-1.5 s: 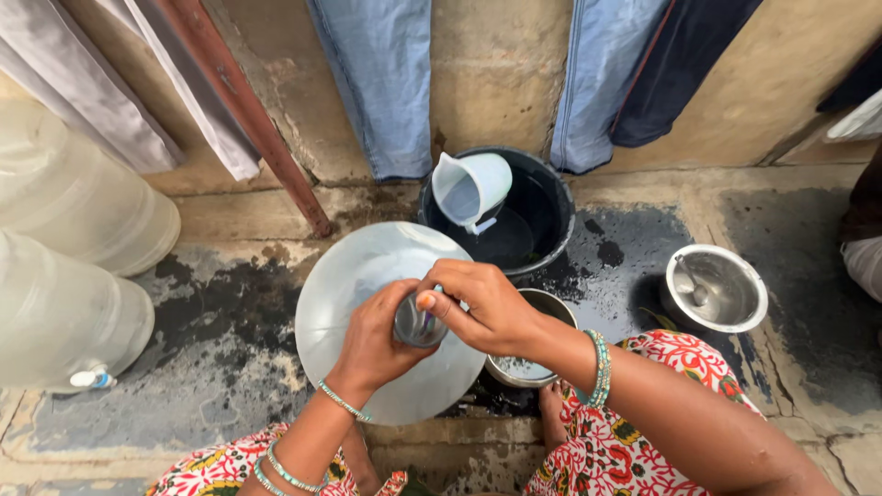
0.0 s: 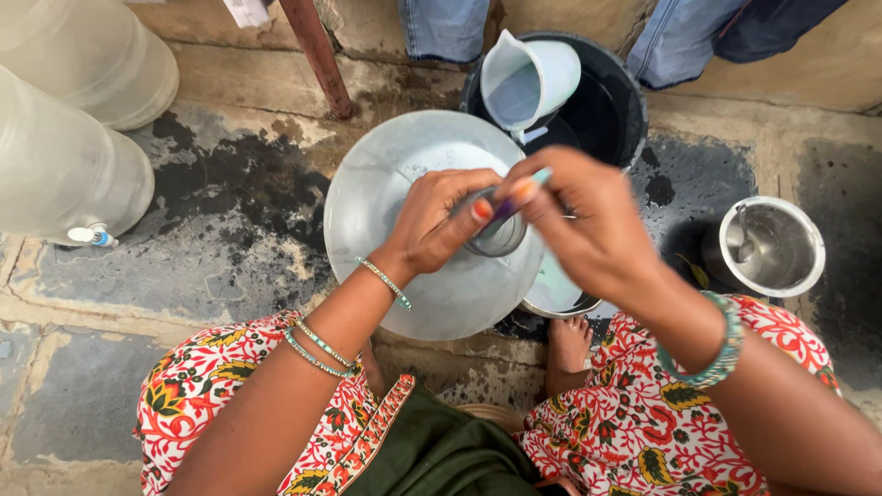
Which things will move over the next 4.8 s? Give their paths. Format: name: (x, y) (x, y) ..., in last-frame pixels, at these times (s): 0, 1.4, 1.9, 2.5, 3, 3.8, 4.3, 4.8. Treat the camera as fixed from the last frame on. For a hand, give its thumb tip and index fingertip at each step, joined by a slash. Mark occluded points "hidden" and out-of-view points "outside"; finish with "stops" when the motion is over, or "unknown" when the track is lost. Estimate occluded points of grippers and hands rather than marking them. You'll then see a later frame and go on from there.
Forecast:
purple and teal toothbrush: (507, 207) (530, 249) (541, 240) (557, 241) (483, 203) (485, 233) (493, 222) (506, 199)
left hand: (493, 208)/(491, 204) (475, 248)/(474, 169) (484, 251)/(497, 169) (484, 257)/(501, 165) (492, 239)/(475, 173) (482, 286)/(509, 213) (494, 277)/(510, 216) (490, 268)/(520, 194)
right hand: (523, 178)/(520, 183) (554, 271)/(550, 258) (569, 248)/(560, 246) (592, 222)/(574, 235) (482, 180)/(485, 188) (475, 220)/(489, 213) (487, 178)/(493, 198) (518, 154)/(513, 181)

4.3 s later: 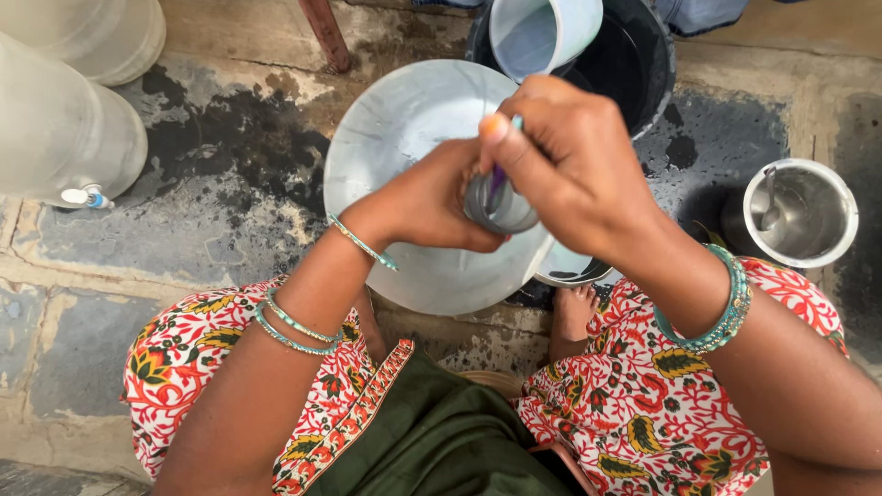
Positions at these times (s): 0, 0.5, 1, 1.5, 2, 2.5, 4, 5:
large translucent plastic water jug: (440, 189) (442, 187) (439, 183) (427, 170) (425, 172) (437, 176) stops
purple and teal toothbrush: (496, 182) (512, 157) (505, 153) (492, 147) (480, 144) (493, 141) (569, 142) (501, 129)
left hand: (498, 243)/(517, 177) (494, 234)/(528, 152) (497, 219)/(520, 133) (495, 176)/(482, 97) (417, 131)/(413, 48) (495, 174)/(509, 104) (503, 207)/(511, 143) (508, 209)/(508, 120)
right hand: (491, 131)/(497, 155) (527, 103)/(521, 137) (518, 107)/(514, 126) (509, 117)/(508, 118) (484, 118)/(491, 125) (503, 95)/(495, 126) (673, 44)/(603, 105) (523, 75)/(498, 111)

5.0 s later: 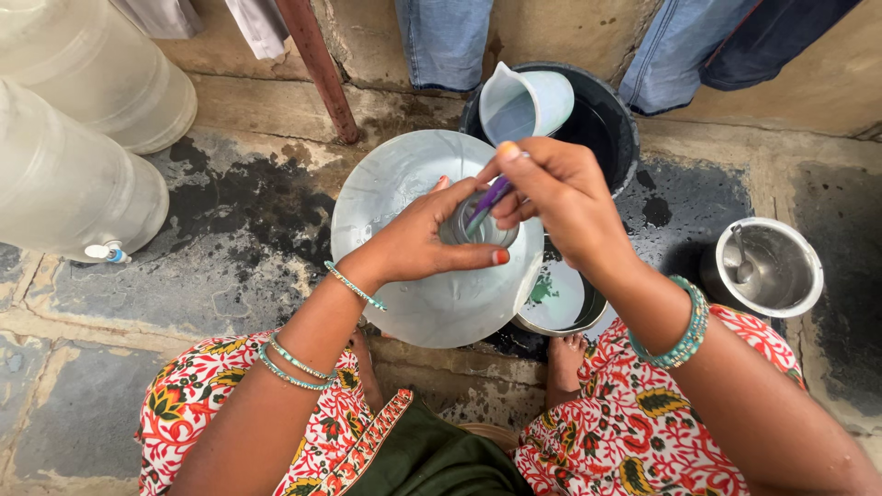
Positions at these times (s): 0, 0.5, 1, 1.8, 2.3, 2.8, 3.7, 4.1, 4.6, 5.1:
large translucent plastic water jug: (438, 238) (432, 237) (427, 228) (430, 254) (433, 251) (433, 252) (444, 257) (448, 252) (443, 240) (435, 240)
purple and teal toothbrush: (491, 196) (489, 196) (480, 191) (477, 218) (487, 231) (519, 213) (505, 229) (511, 222) (520, 177) (497, 193)
left hand: (499, 264)/(497, 188) (490, 266)/(494, 192) (461, 254)/(454, 160) (472, 288)/(487, 192) (501, 289)/(494, 219) (505, 288)/(500, 217) (524, 297)/(520, 220) (528, 288)/(519, 218) (520, 249)/(504, 197) (486, 223)/(493, 159)
right hand: (507, 153)/(488, 181) (512, 154)/(489, 187) (484, 154)/(479, 183) (486, 178)/(475, 210) (514, 191)/(501, 216) (572, 157)/(544, 190) (500, 184)/(507, 214) (505, 172)/(513, 206) (569, 118)/(530, 154) (516, 180)/(516, 176)

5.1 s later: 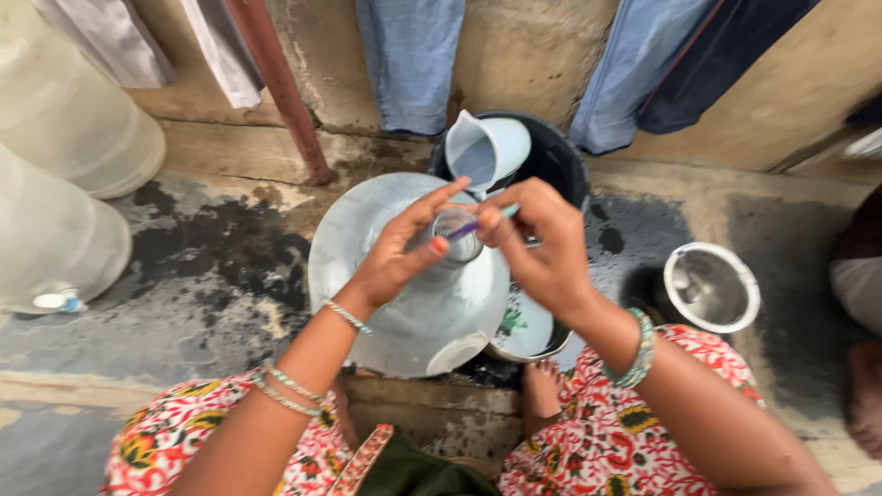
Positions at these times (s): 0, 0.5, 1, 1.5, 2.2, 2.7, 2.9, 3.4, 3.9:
purple and teal toothbrush: (467, 229) (464, 249) (460, 237) (456, 234) (510, 209) (480, 227) (476, 228) (475, 230) (472, 244)
left hand: (458, 257)/(462, 197) (463, 267)/(466, 250) (458, 256)/(467, 246) (457, 254)/(468, 241) (471, 268)/(477, 218) (471, 295)/(464, 208) (448, 307)/(451, 199) (463, 292)/(454, 211) (470, 300)/(464, 225)
right hand: (484, 216)/(484, 212) (462, 252)/(467, 209) (566, 160)/(519, 107) (484, 247)/(468, 189) (559, 154)/(531, 177) (490, 188)/(484, 207) (490, 188)/(483, 206) (497, 185)/(488, 207) (492, 205)/(482, 224)

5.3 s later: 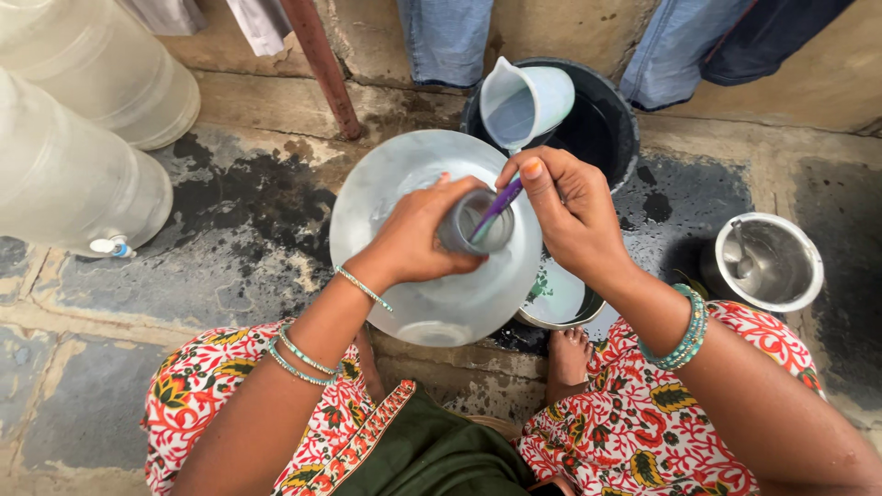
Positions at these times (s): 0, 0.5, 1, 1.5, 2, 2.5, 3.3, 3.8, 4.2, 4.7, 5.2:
large translucent plastic water jug: (437, 238) (453, 250) (453, 247) (447, 237) (450, 242) (445, 241) (449, 243) (450, 245) (454, 243) (453, 245) (447, 237)
purple and teal toothbrush: (502, 201) (506, 243) (508, 230) (509, 188) (507, 218) (487, 226) (505, 240) (503, 244) (572, 245) (582, 265) (504, 226)
left hand: (480, 260)/(485, 191) (491, 299)/(525, 221) (500, 293)/(527, 223) (510, 260)/(508, 186) (506, 265)/(514, 208) (490, 268)/(502, 206) (499, 282)/(513, 224) (502, 290)/(515, 230) (502, 286)/(516, 229) (498, 286)/(513, 232) (509, 267)/(489, 182)
right hand: (522, 162)/(506, 187) (519, 230)/(517, 223) (519, 200)/(515, 211) (548, 171)/(536, 169) (527, 193)/(517, 199) (503, 202)/(497, 204) (518, 215)/(518, 224) (513, 229)/(512, 235) (628, 235)/(593, 239) (644, 266)/(599, 268) (504, 216)/(510, 224)

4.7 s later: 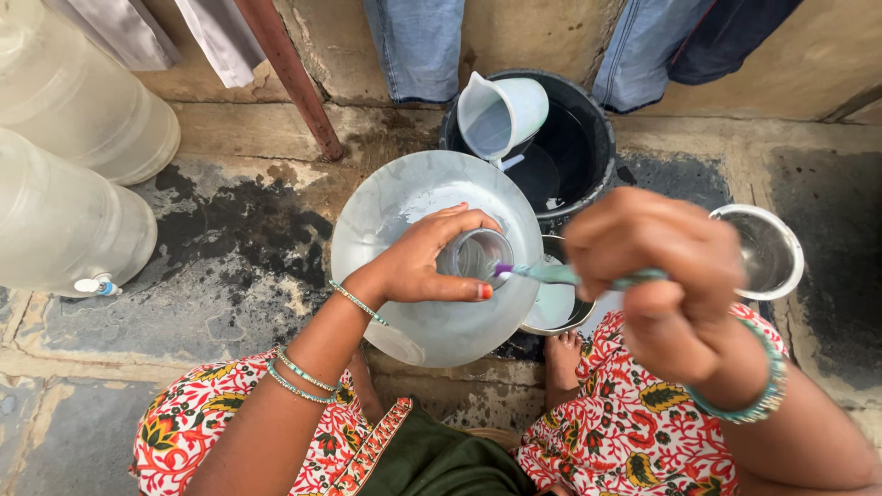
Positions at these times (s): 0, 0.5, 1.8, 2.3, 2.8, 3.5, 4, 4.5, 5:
large translucent plastic water jug: (437, 259) (431, 252) (414, 260) (413, 262) (417, 260) (420, 258) stops
purple and teal toothbrush: (558, 274) (485, 238) (539, 230) (537, 249) (493, 252) (503, 222) (501, 229) (539, 232) (554, 221)
left hand: (485, 297)/(496, 242) (496, 277)/(467, 195) (467, 285)/(485, 223) (476, 291)/(481, 225) (505, 300)/(498, 234) (515, 277)/(505, 220) (512, 270)/(497, 221) (509, 260)/(493, 209) (512, 261)/(497, 211)
right hand: (615, 272)/(577, 274) (484, 228)/(490, 235) (604, 159)/(568, 194) (600, 211)/(562, 233) (509, 228)/(503, 237) (521, 185)/(509, 209) (539, 191)/(523, 218) (618, 181)/(576, 214) (644, 149)/(596, 187)

